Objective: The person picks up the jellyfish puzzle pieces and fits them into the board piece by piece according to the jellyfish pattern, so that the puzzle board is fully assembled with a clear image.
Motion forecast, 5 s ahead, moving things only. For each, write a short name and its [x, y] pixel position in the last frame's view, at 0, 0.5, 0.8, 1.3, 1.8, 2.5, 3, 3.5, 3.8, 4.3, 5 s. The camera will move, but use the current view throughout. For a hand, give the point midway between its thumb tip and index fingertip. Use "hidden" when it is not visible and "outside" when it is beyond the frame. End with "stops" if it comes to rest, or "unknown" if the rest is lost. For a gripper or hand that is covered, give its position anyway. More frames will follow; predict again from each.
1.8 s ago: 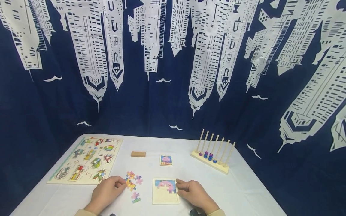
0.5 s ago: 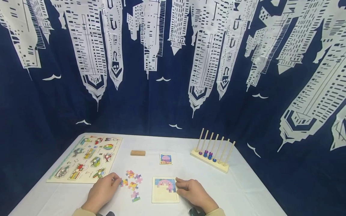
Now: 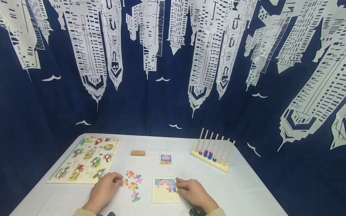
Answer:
left hand: [125, 181] [128, 183] [133, 185] [135, 188] [134, 188] [135, 188] [134, 187] [135, 185] [137, 179] [142, 176] [145, 179]

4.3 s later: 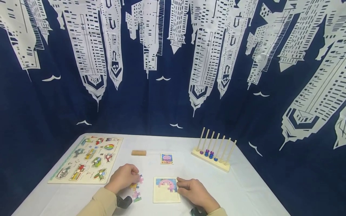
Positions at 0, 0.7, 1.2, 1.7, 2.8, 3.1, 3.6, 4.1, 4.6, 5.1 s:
pink and purple jigsaw piece: [140, 179] [139, 178] [144, 182] [159, 187] [168, 188] stops
left hand: [143, 176] [146, 178] [151, 176] [161, 183] [170, 186] [170, 184] [173, 189] stops

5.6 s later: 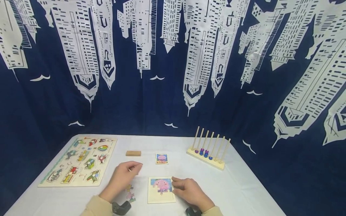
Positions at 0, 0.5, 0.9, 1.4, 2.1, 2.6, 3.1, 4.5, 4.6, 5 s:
green and pink jigsaw piece: [131, 197] [131, 197] [131, 197] [131, 197] [131, 196] [132, 196] [138, 194] [155, 188] stops
left hand: [146, 166] [113, 170] [120, 177] [130, 191] [137, 198] [134, 197] [140, 193] [160, 191] stops

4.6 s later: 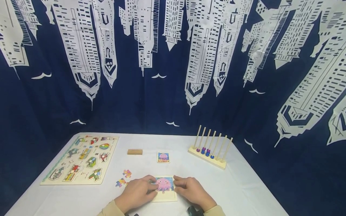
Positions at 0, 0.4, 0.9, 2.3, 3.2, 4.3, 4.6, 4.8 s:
yellow, blue and red corner jigsaw piece: [121, 182] [121, 182] [121, 182] [121, 182] [121, 184] [116, 190] [117, 190] [121, 187]
left hand: [162, 190] [162, 190] [142, 165] [121, 177] [124, 186] [121, 186] [122, 185] [126, 182]

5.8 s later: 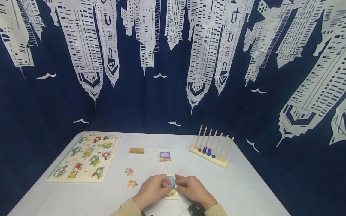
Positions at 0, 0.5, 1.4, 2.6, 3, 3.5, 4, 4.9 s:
left hand: [175, 188] [176, 189] [176, 190] [173, 183] [139, 169] [129, 171] [131, 173] [131, 167]

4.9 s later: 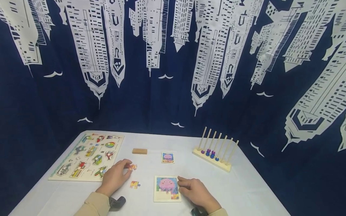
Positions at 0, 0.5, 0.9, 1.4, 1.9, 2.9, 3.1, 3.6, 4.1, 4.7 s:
orange and pink jigsaw piece: [132, 167] [131, 168] [132, 172] [153, 185] [169, 194] stops
left hand: [135, 167] [134, 166] [135, 167] [155, 182] [172, 192] [174, 193] [173, 193] [175, 196] [160, 184] [139, 185]

